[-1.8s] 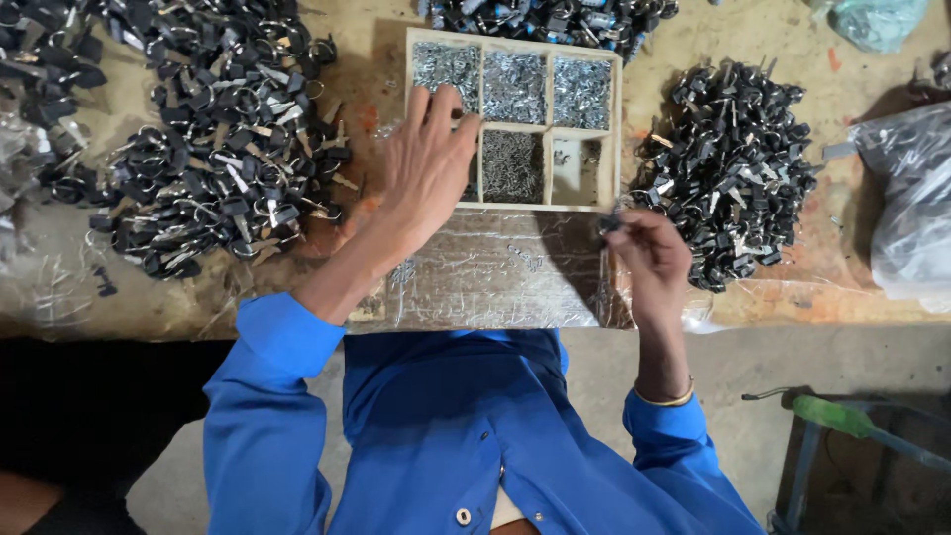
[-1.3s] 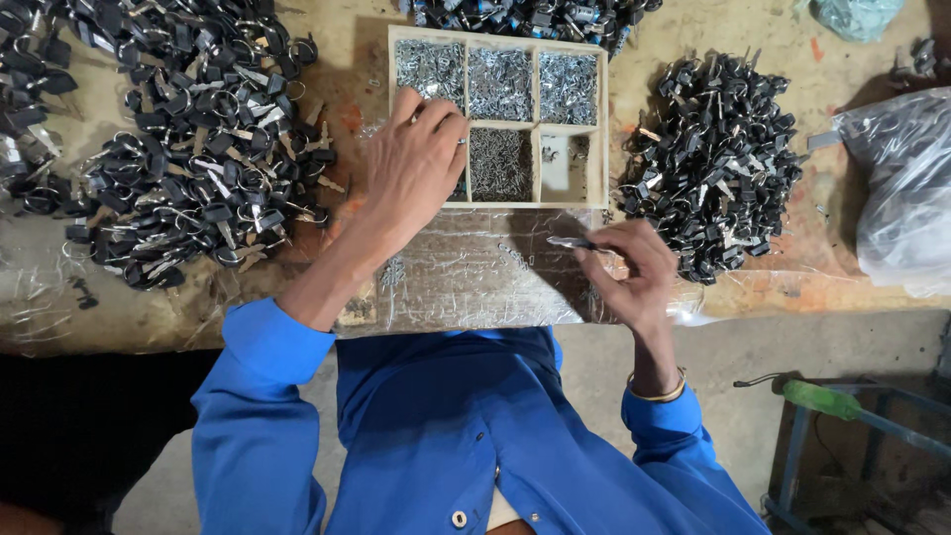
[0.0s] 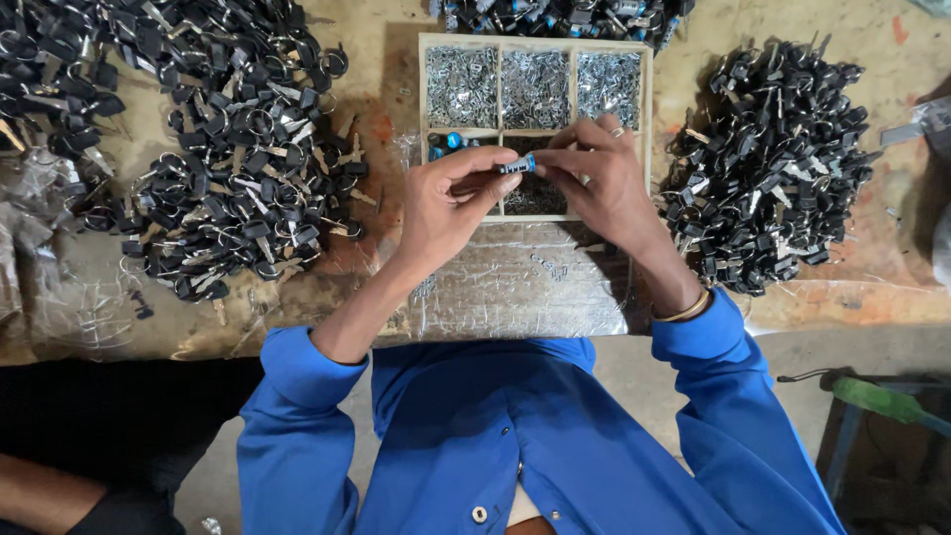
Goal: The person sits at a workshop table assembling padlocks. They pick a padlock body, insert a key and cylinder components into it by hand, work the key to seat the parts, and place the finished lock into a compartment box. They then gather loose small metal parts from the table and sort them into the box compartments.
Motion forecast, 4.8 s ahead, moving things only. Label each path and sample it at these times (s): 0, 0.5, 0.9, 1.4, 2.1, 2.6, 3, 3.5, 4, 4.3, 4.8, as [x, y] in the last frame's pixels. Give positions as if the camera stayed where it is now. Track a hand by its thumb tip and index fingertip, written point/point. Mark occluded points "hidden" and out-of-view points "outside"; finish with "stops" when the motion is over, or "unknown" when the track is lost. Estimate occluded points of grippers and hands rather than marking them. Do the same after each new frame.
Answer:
blue-capped lock cylinder: [517, 165] [519, 172] [518, 180] [523, 172] [519, 181] [524, 170] [519, 180] [518, 185] [527, 175] [526, 176] [518, 180]
left hand: [512, 183]/[512, 155] [514, 190]/[510, 164] [516, 194]/[513, 173] [516, 188]/[513, 168] [520, 191]/[516, 172] [519, 186]/[513, 163] [519, 191]/[513, 170] [520, 193]/[518, 174] [517, 188]/[514, 167] stops
right hand: [541, 172]/[536, 156] [545, 176]/[541, 165] [534, 178]/[530, 168] [541, 182]/[549, 169] [532, 180]/[530, 169] [552, 166]/[554, 161] [532, 179]/[527, 170] [533, 188]/[529, 174] [546, 170]/[541, 160] [549, 171]/[540, 161] [529, 179]/[530, 167]

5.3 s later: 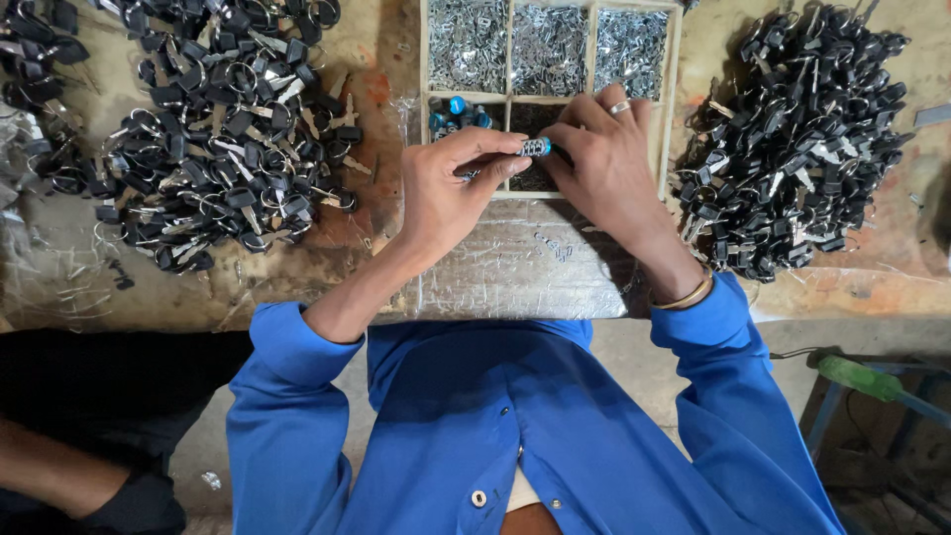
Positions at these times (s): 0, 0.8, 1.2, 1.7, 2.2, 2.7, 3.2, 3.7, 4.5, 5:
blue-capped lock cylinder: [533, 147] [527, 149] [534, 145] [532, 147] [529, 151] [530, 150] [532, 153] [537, 150] [488, 201] [423, 282]
left hand: [520, 161]/[518, 141] [520, 159]/[516, 143] [522, 160]/[517, 143] [521, 161]/[514, 143] [522, 161]/[520, 146] [522, 162]/[520, 145] [522, 166]/[521, 150] [528, 163]/[522, 146] [476, 210]/[464, 194] [420, 295]/[409, 276]
right hand: [540, 156]/[544, 140] [542, 150]/[538, 137] [549, 150]/[551, 133] [552, 144]/[556, 131] [547, 158]/[548, 141] [548, 154]/[536, 136] [548, 163]/[543, 145] [578, 154]/[582, 131] [498, 296]/[499, 274] [458, 299]/[464, 251]

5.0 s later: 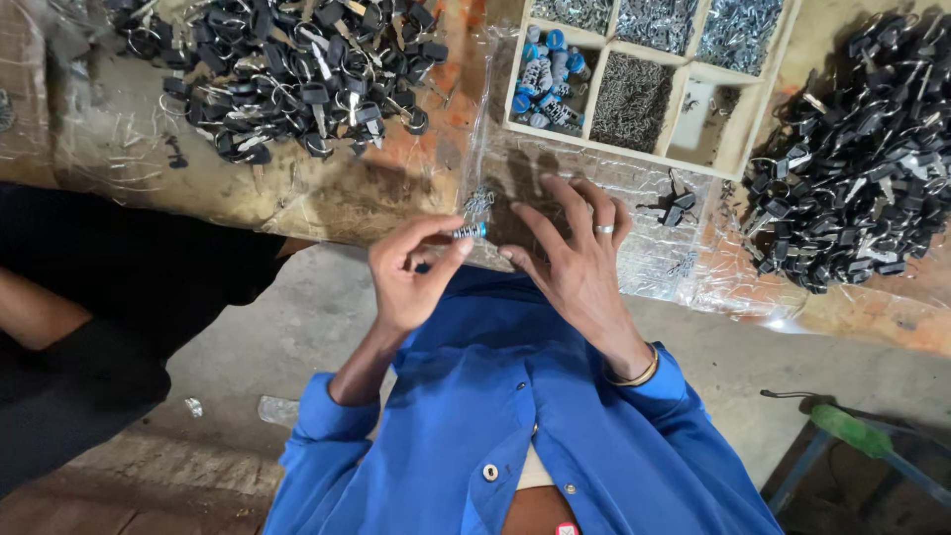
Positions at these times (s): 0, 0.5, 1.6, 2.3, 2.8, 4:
blue-capped lock cylinder: [470, 230] [476, 259] [532, 273] [521, 280] [518, 280] [540, 278]
left hand: [464, 243]/[457, 221] [473, 273]/[465, 255] [520, 288]/[518, 272] [514, 292]/[510, 277] [513, 292]/[507, 275] [529, 291]/[526, 274]
right hand: [502, 254]/[519, 205] [521, 279]/[524, 259] [544, 279]/[554, 272] [614, 305]/[649, 274] [613, 309]/[660, 277] [553, 293]/[573, 270]

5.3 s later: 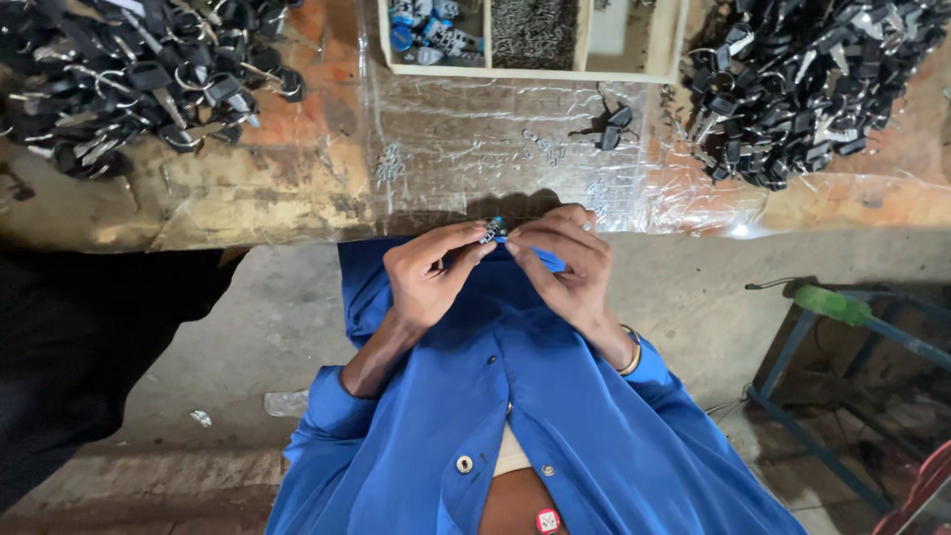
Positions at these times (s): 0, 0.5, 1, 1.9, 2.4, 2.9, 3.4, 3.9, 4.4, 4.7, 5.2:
blue-capped lock cylinder: [492, 229] [493, 231] [463, 222] [453, 219] [387, 217] [427, 219] [397, 223] [422, 220] [442, 218] [447, 219] [483, 253]
left hand: [486, 246]/[478, 229] [484, 247]/[478, 231] [458, 243]/[447, 224] [445, 236]/[435, 220] [391, 235]/[373, 224] [423, 237]/[411, 222] [396, 240]/[381, 230] [423, 237]/[406, 224] [441, 238]/[427, 223] [443, 240]/[429, 225] [478, 269]/[476, 255]
right hand: [516, 248]/[519, 239] [507, 240]/[505, 221] [532, 256]/[522, 240] [468, 232]/[461, 212] [437, 239]/[426, 204] [443, 235]/[434, 223] [412, 232]/[401, 183] [476, 234]/[469, 227] [454, 232]/[456, 206] [460, 232]/[464, 202] [484, 278]/[491, 254]

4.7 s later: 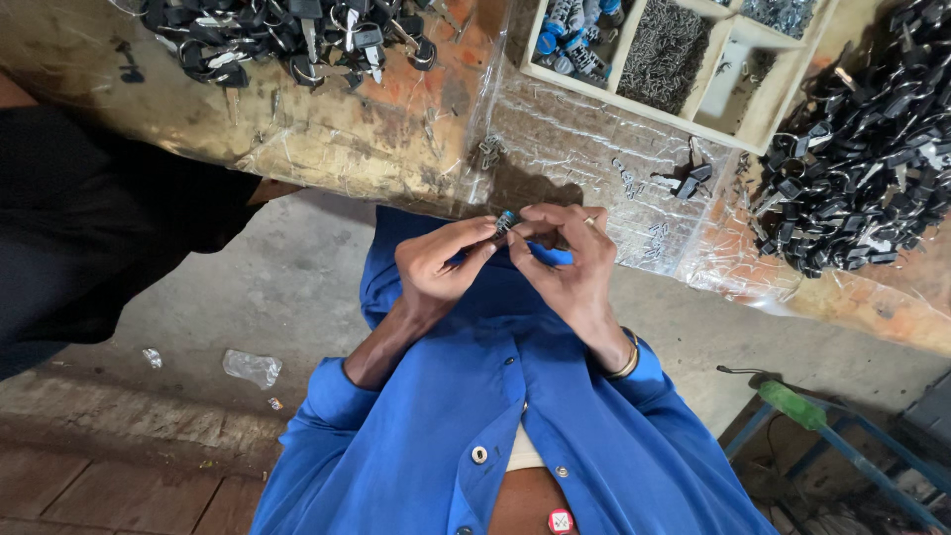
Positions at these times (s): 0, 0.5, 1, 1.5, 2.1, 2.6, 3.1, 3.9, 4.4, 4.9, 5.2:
black-headed keys on a ring: [689, 178] [689, 178] [693, 252] hidden hidden hidden hidden hidden hidden hidden hidden
blue-capped lock cylinder: [504, 223] [533, 263] [535, 245] [533, 240] hidden hidden hidden hidden hidden hidden hidden
black-headed keys on a ring: hidden hidden hidden hidden hidden hidden [802, 205] [742, 181] [700, 165] stops
blue-capped lock cylinder: hidden hidden hidden hidden hidden hidden hidden hidden hidden [625, 37] [643, 48]
left hand: [493, 242]/[487, 224] [522, 278]/[528, 264] [528, 247]/[532, 233] [520, 244]/[524, 231] [540, 238]/[531, 221] [531, 244]/[531, 223] [554, 71]/[562, 33] [575, 55]/[560, 45] [565, 68]/[554, 56] [616, 56]/[634, 27] [631, 57]/[652, 32]
right hand: [515, 239]/[530, 212] [528, 287]/[541, 266] [677, 250]/[696, 236] [551, 247]/[556, 232] outside [754, 164]/[769, 136] [751, 180]/[766, 195] [636, 75]/[647, 50] [651, 49]/[654, 27] [640, 63]/[645, 42] [648, 63]/[646, 34]

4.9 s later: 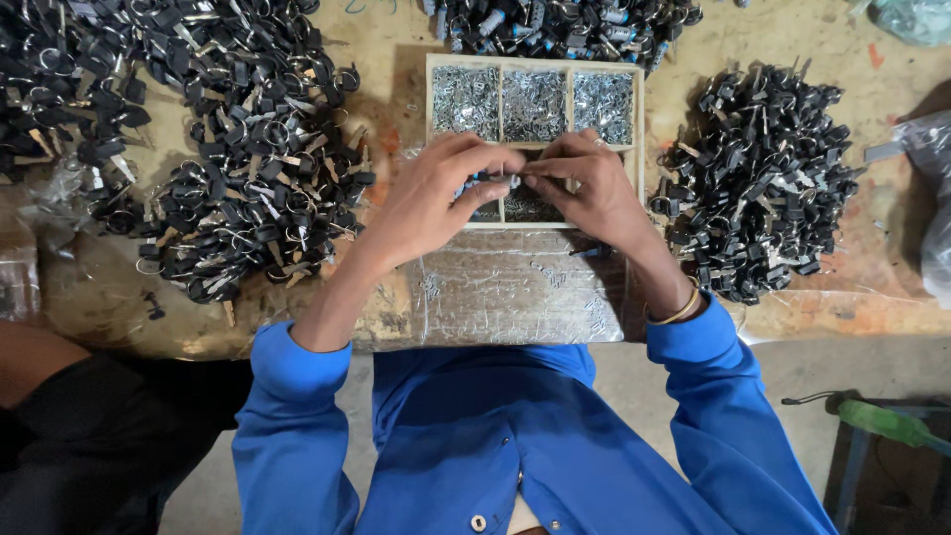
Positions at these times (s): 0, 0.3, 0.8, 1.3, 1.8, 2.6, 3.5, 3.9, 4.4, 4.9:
blue-capped lock cylinder: [505, 180] [520, 183] [513, 175] [515, 181] [517, 190] [519, 193] [523, 192] stops
left hand: [503, 194]/[509, 171] [514, 191]/[522, 172] [504, 187]/[505, 163] [513, 199]/[508, 172] [514, 201]/[512, 180] stops
right hand: [533, 186]/[530, 172] [538, 185]/[526, 168] [537, 191]/[543, 180] [538, 189]/[534, 178] [531, 189]/[528, 175] [531, 194]/[527, 181] [536, 194]/[533, 183] [534, 196]/[530, 184] [537, 202]/[530, 187] [548, 205]/[537, 180]

